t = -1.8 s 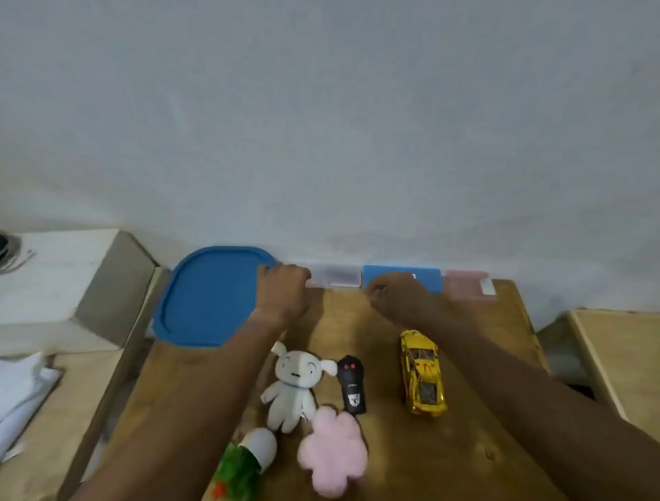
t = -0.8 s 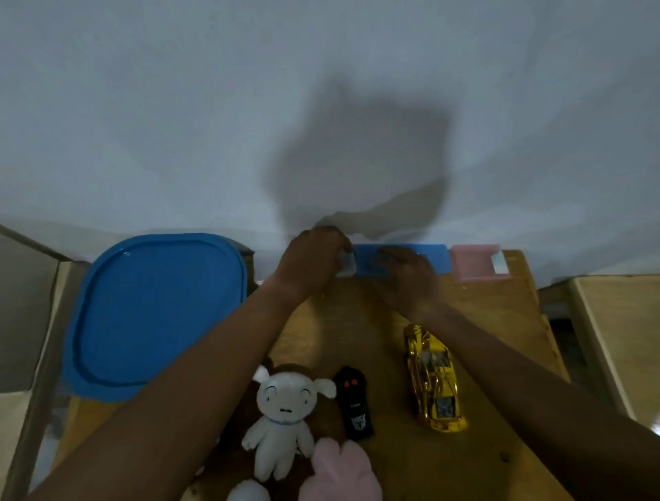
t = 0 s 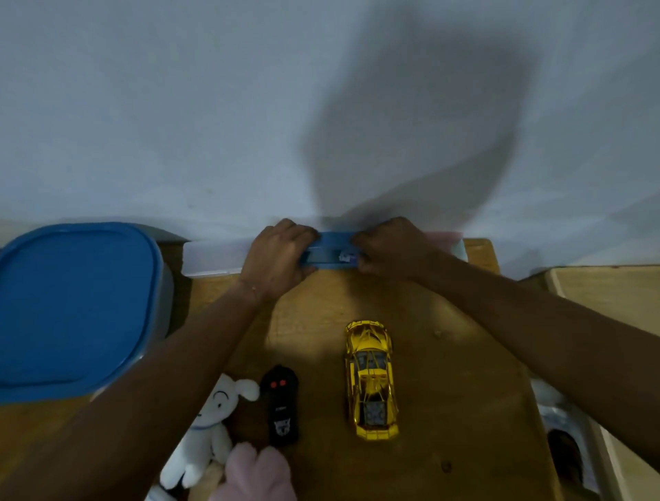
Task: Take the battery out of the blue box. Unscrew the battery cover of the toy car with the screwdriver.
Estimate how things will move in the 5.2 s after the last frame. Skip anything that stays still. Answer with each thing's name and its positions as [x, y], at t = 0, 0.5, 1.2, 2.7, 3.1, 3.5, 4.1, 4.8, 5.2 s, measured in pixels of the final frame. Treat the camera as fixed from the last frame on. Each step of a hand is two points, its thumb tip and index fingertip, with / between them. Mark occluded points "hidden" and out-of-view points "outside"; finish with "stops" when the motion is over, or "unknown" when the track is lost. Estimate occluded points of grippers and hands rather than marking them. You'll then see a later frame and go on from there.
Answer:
blue box: [342, 250] [344, 255] [344, 256] [345, 255] [344, 255] [353, 256] [354, 258] [343, 259] [360, 260]
bunch of blue batteries: [348, 256] [348, 256] [349, 261] [353, 252] [347, 257] [386, 298] stops
left hand: [314, 276]/[313, 239] [309, 273]/[308, 219] [312, 271]/[307, 216] [314, 273]/[306, 217] [314, 273]/[306, 217] [314, 273]/[308, 218] [311, 276]/[310, 232] [296, 280]/[300, 254] [239, 281]/[196, 242]
right hand: [365, 255]/[370, 251] [375, 235]/[372, 232] [356, 263]/[354, 259] [361, 254]/[358, 249] [353, 258]/[356, 251] [385, 297]/[387, 289] [390, 303]/[392, 283] [382, 265]/[379, 259] [257, 269]/[254, 250]

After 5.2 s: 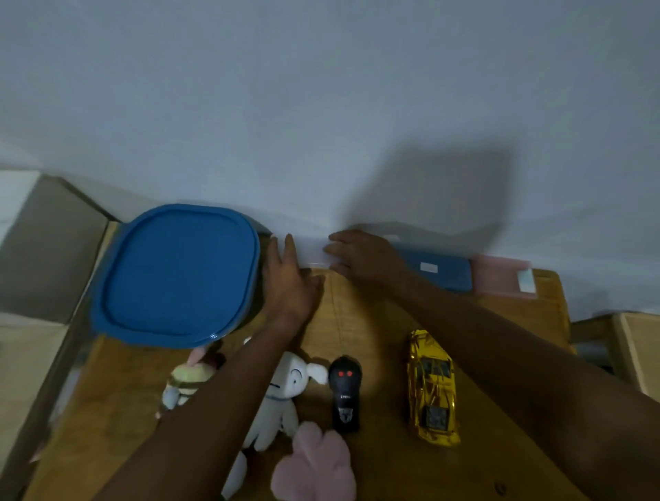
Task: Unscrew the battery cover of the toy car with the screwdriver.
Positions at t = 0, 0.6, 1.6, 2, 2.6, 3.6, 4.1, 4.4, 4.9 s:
clear plastic box: [311, 251] [305, 252] [315, 250] [320, 260] [326, 263] stops
gold toy car: [433, 387] [433, 387] [433, 387] [433, 387] [433, 387] [440, 405] [445, 401] [441, 406] [442, 415]
black-handled screwdriver: hidden hidden [334, 259] [387, 280] [455, 330] [507, 403] [531, 426] [524, 425] [516, 432]
left hand: [317, 275]/[286, 234] [300, 265]/[256, 229] [321, 265]/[282, 243] [319, 268]/[296, 249] [365, 335]/[350, 325] [444, 376]/[462, 390] [447, 374]/[466, 375] [442, 376]/[465, 381] [457, 394]/[464, 390]
right hand: [334, 266]/[331, 250] [332, 250]/[341, 250] [355, 256]/[352, 258] [403, 289]/[394, 281] [453, 353]/[457, 336] [525, 413]/[513, 436] [543, 428]/[526, 444] [539, 431]/[510, 426] [526, 425]/[501, 438]

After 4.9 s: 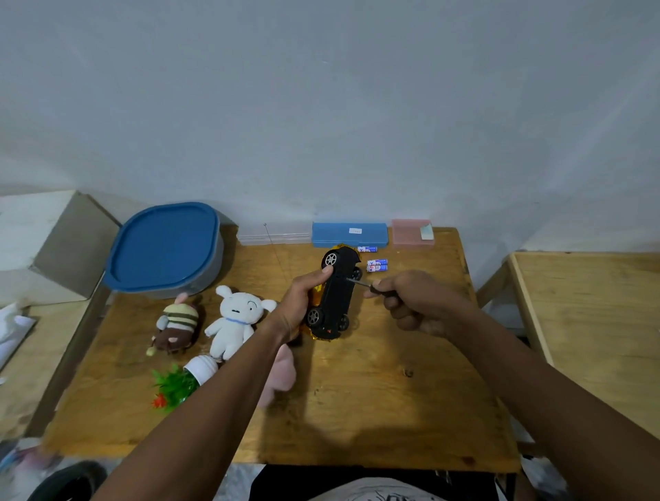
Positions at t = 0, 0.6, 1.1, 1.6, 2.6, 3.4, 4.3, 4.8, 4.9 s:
black-handled screwdriver: [373, 289] [366, 283] [370, 278] [366, 278] [366, 277] [371, 280] stops
left hand: [332, 267]/[350, 278] [325, 266]/[343, 276] [327, 265]/[342, 279] [321, 264]/[337, 276] [324, 262]/[340, 277] [327, 268]/[341, 276] [334, 289]/[340, 292] stops
right hand: [377, 282]/[366, 296] [369, 283]/[380, 292] [373, 279]/[364, 270] [366, 282]/[361, 275] [363, 273]/[382, 288] [368, 283]/[372, 279] [369, 279]/[387, 295] [366, 282]/[368, 281] [371, 288]/[365, 280]

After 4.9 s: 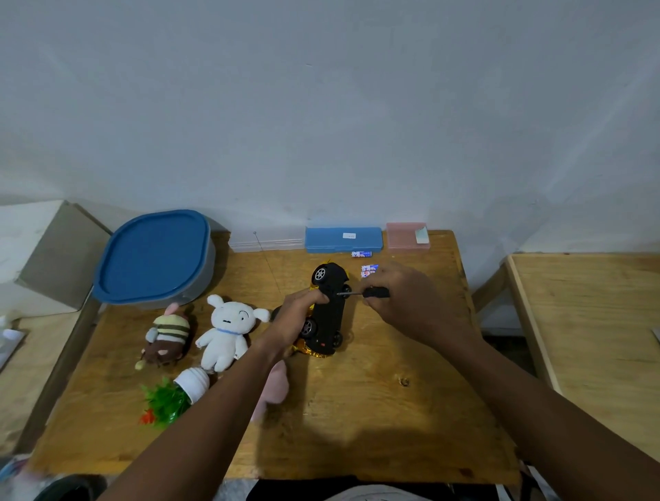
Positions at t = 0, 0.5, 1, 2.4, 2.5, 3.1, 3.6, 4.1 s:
gold toy car: [324, 309] [327, 305] [328, 303] [317, 321] [318, 322] [328, 324] [331, 318] [325, 312]
black-handled screwdriver: [365, 292] [368, 287] [369, 285] [376, 324] [382, 321] [369, 317] [367, 322] [366, 326]
black battery cover: [329, 309] [329, 309] [329, 309] [329, 309] [329, 309] [329, 309] [330, 307] [339, 296]
left hand: [328, 297]/[334, 299] [324, 294]/[340, 297] [324, 294]/[345, 293] [316, 310]/[324, 311] [316, 311]/[325, 313] [319, 311]/[339, 313] [323, 302]/[334, 310] [318, 296]/[333, 304]
right hand: [363, 297]/[357, 289] [366, 290]/[358, 281] [368, 289]/[363, 282] [370, 328]/[371, 334] [380, 329]/[377, 324] [373, 318]/[376, 299] [333, 308]/[333, 293] [347, 298]/[356, 293]

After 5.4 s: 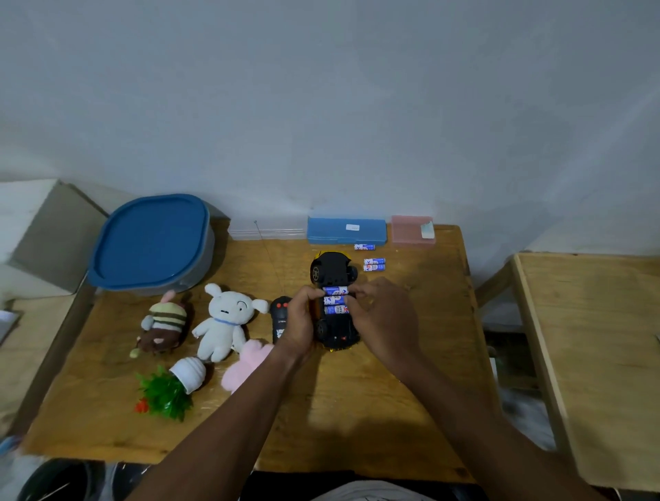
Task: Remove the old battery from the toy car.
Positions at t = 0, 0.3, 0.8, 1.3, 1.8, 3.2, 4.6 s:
gold toy car: [334, 300] [337, 293] [327, 276] [317, 273] [313, 280] [312, 263] [317, 260]
blue AA battery: [336, 291] [337, 287] [311, 270] [314, 264] hidden hidden hidden
blue AA battery: [335, 301] [335, 301] [335, 301] [335, 301] [289, 286] hidden hidden
left hand: [320, 296]/[345, 299] [331, 286]/[342, 283] [315, 267]/[331, 264] [296, 259]/[321, 260] [291, 265]/[318, 273] [294, 249]/[316, 251] [310, 254]/[324, 243]
right hand: [349, 292]/[348, 284] [347, 280]/[345, 282] [337, 262]/[334, 271] [347, 253]/[346, 252] [326, 278]/[309, 276] [327, 263]/[320, 269] [317, 261]/[312, 277]

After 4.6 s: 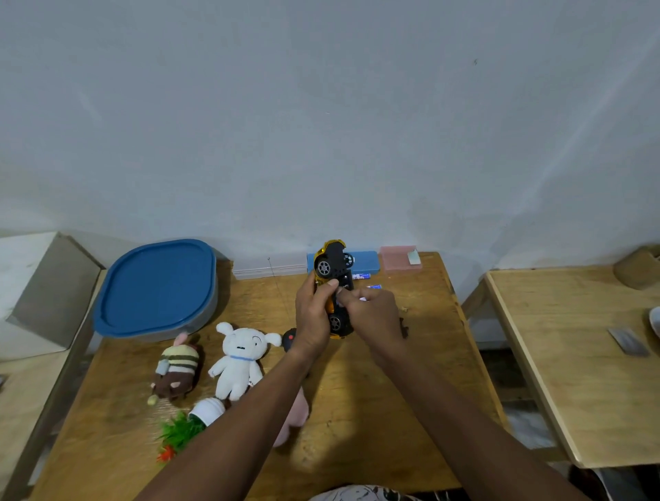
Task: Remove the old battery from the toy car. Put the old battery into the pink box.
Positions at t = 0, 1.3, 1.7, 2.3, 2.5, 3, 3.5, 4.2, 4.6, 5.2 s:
gold toy car: [334, 287] [337, 286] [336, 316] [338, 330] [336, 330] [325, 314] stops
blue AA battery: hidden [347, 295] [377, 293] [404, 297] [412, 282] hidden hidden [401, 260] [397, 258] [394, 264]
left hand: [335, 281]/[342, 271] [336, 277]/[342, 269] [333, 297]/[337, 295] [338, 311]/[329, 306] [336, 312]/[321, 303] [396, 273]/[383, 249] [392, 268]/[383, 247] [399, 269]/[383, 246] [398, 270]/[382, 248] [394, 268]/[384, 253]
right hand: [338, 287]/[335, 302] [349, 281]/[358, 291] [379, 286]/[380, 294] [389, 301]/[383, 302] [395, 282]/[395, 285] [409, 265]/[407, 265] [416, 279]/[420, 270] [398, 261]/[396, 253] [407, 255]/[407, 250] [409, 265]/[409, 263]

